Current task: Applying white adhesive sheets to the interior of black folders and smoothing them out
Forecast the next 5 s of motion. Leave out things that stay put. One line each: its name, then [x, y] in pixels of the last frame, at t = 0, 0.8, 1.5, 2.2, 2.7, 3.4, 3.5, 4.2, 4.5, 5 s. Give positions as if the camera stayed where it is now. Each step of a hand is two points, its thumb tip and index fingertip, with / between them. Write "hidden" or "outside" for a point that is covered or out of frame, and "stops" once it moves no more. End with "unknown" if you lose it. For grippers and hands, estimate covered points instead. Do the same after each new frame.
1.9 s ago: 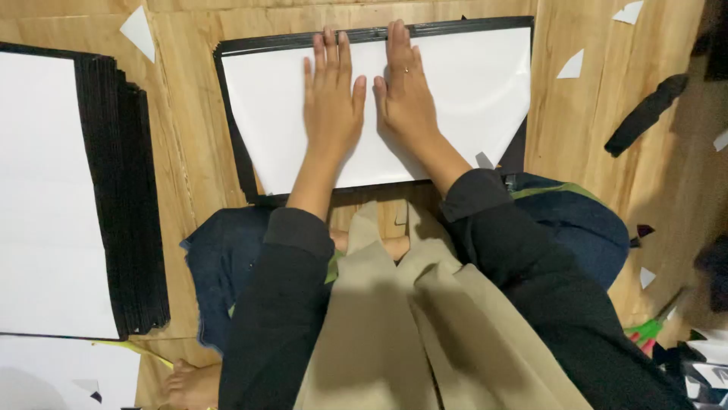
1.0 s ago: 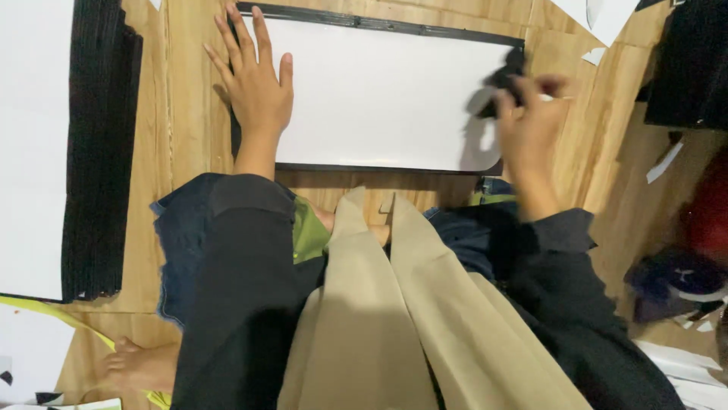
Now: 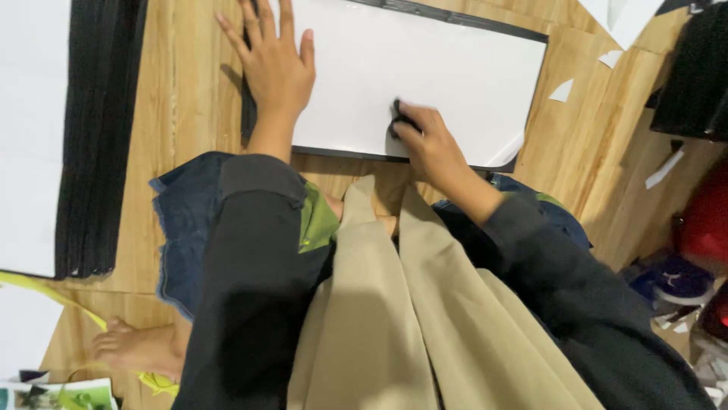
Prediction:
black cloth: [399, 118] [404, 30] [377, 33] [393, 103] [565, 149] [468, 102] [497, 90] [489, 103] [530, 125] [470, 130]
left hand: [312, 27]/outside [312, 22]/outside [314, 28]/outside [317, 36]/outside [320, 37]/outside [319, 43]/outside [319, 36]/outside [317, 44]/outside [320, 44]/outside [274, 65]/[238, 25]
right hand: [402, 131]/[397, 123] [426, 34]/[411, 20] [385, 27]/[379, 19] [372, 120]/[376, 96] [495, 174]/[544, 147] [449, 81]/[449, 48] [495, 86]/[506, 24] [475, 93]/[493, 59] [548, 99]/[548, 100] [465, 122]/[496, 90]

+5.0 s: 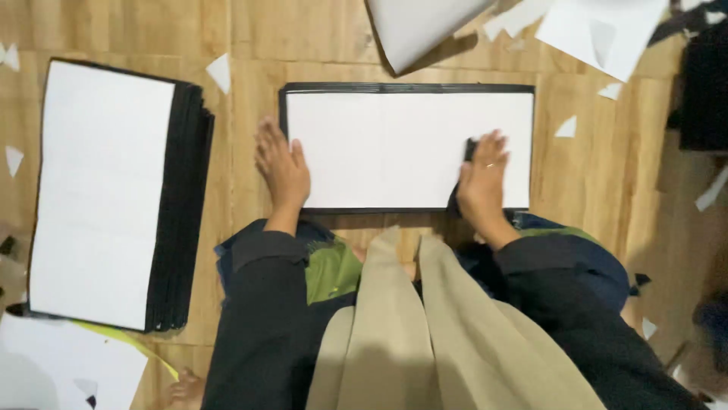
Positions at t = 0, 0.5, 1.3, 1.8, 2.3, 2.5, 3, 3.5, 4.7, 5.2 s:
black cloth: [464, 173] [322, 175] [601, 193] stops
black folder with cardboard interior: hidden hidden hidden hidden hidden [535, 90] [410, 158] [413, 136] stops
white adhesive sheet: [423, 25] [423, 25] [423, 25] [423, 25] [423, 25] [423, 25] [423, 25] outside [511, 26] [487, 165]
left hand: [296, 144]/[268, 120] [282, 145]/[270, 123] [282, 150]/[269, 132] [287, 140]/[276, 127] [289, 143]/[278, 131] [272, 145]/[273, 132] [303, 160]/[274, 135] [375, 76]/[362, 66] [421, 60]/[424, 46] [254, 60]/[241, 61]
right hand: [464, 167]/[485, 136] [310, 193]/[302, 155] [707, 165]/outside unknown

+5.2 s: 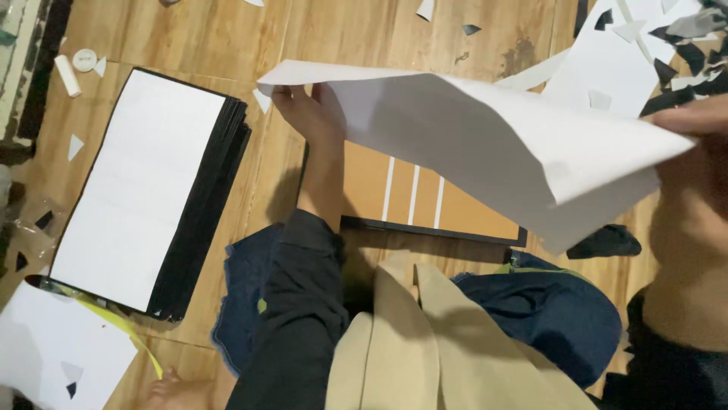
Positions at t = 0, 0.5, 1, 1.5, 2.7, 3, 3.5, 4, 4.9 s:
white adhesive sheet: [483, 134] [471, 132] [426, 173] [429, 165] [419, 167] [418, 166] [418, 169] [426, 168] [418, 168]
left hand: [301, 74]/[290, 75] [277, 87]/[254, 91] [309, 148]/[323, 126] [315, 139]/[323, 110] [311, 137]/[323, 113] [310, 136]/[321, 113] [316, 132]/[322, 114] [362, 218]/[365, 194] [465, 160]/[465, 127]
right hand: [681, 136]/[667, 121] [646, 136]/[639, 145] [532, 191]/[527, 170] [534, 174]/[532, 149] [536, 172]/[533, 145] [537, 169]/[533, 143] [537, 164]/[532, 140] [527, 203]/[545, 178] [599, 217]/[644, 216]

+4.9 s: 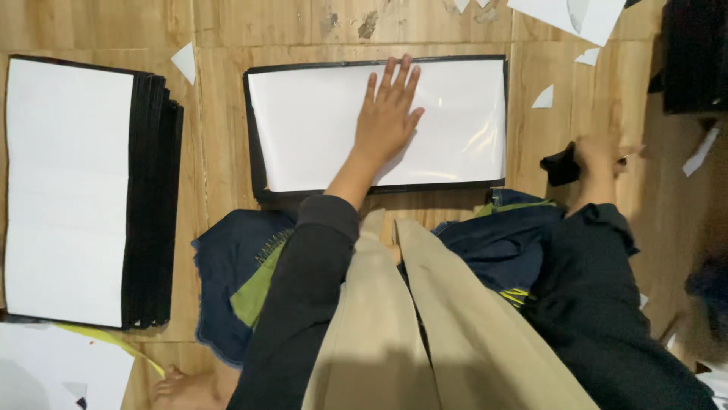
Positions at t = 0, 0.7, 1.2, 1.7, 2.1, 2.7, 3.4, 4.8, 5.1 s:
black cloth: [572, 164] [362, 107] [519, 124] [347, 100] [411, 95] [392, 95] [397, 178] [321, 80] [339, 196]
left hand: [423, 109]/[417, 69] [289, 111]/[280, 78] [276, 109]/[256, 77] [267, 109]/[250, 82] [267, 108]/[250, 76] [268, 105]/[252, 75] [270, 106]/[253, 76] [266, 108]/[244, 78] [246, 109]/[218, 87]
right hand: [578, 142]/[625, 132] [322, 127]/[317, 91] [536, 107]/[549, 89] [330, 104]/[324, 71] [415, 83]/[417, 52] [394, 100]/[394, 86] [410, 174]/[398, 171] [337, 85]/[330, 80] [362, 187]/[341, 183]

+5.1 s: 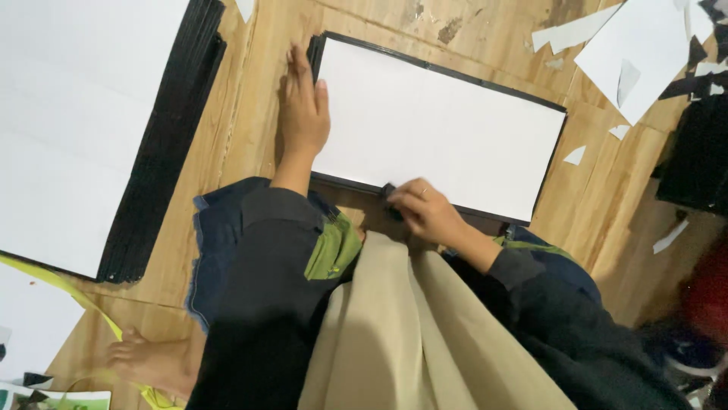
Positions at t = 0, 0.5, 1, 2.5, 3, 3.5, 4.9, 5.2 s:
black cloth: [391, 200] [328, 43] [389, 160] [595, 230] stops
black folder with cardboard interior: hidden hidden hidden hidden hidden [718, 168] [444, 136] [448, 138]
left hand: [318, 78]/[297, 44] [302, 79]/[272, 45] [308, 79]/[289, 40] [373, 146]/[369, 106] [368, 124]/[336, 83] [246, 116]/[280, 87] [401, 42]/[401, 19] outside
right hand: [410, 196]/[394, 187] [325, 74]/[329, 36] [403, 185]/[387, 158] unknown

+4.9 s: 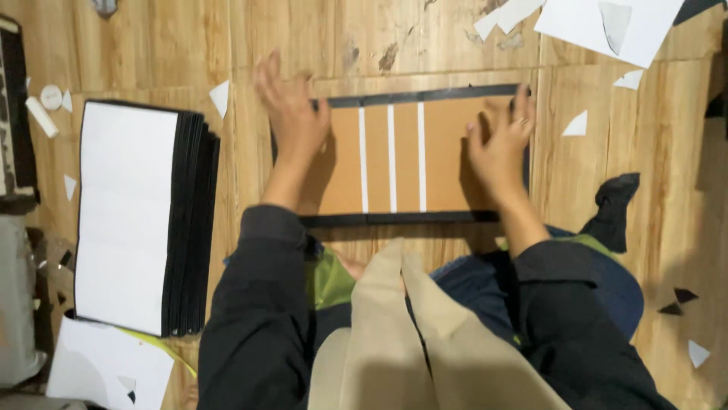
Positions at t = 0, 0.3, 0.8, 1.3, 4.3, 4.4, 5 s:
black folder with cardboard interior: [398, 155] [398, 181] stops
white adhesive sheet: hidden hidden hidden hidden [426, 131] [393, 163] [399, 167]
left hand: [320, 95]/[310, 78] outside outside outside [224, 124]/[190, 128] [238, 146]/[213, 153] [281, 155]/[280, 128]
right hand: [474, 123]/[486, 107] [450, 127]/[453, 107] [454, 125]/[454, 109] [453, 125]/[457, 106] [637, 118]/[691, 101] [587, 145]/[620, 133] [526, 150]/[523, 116]

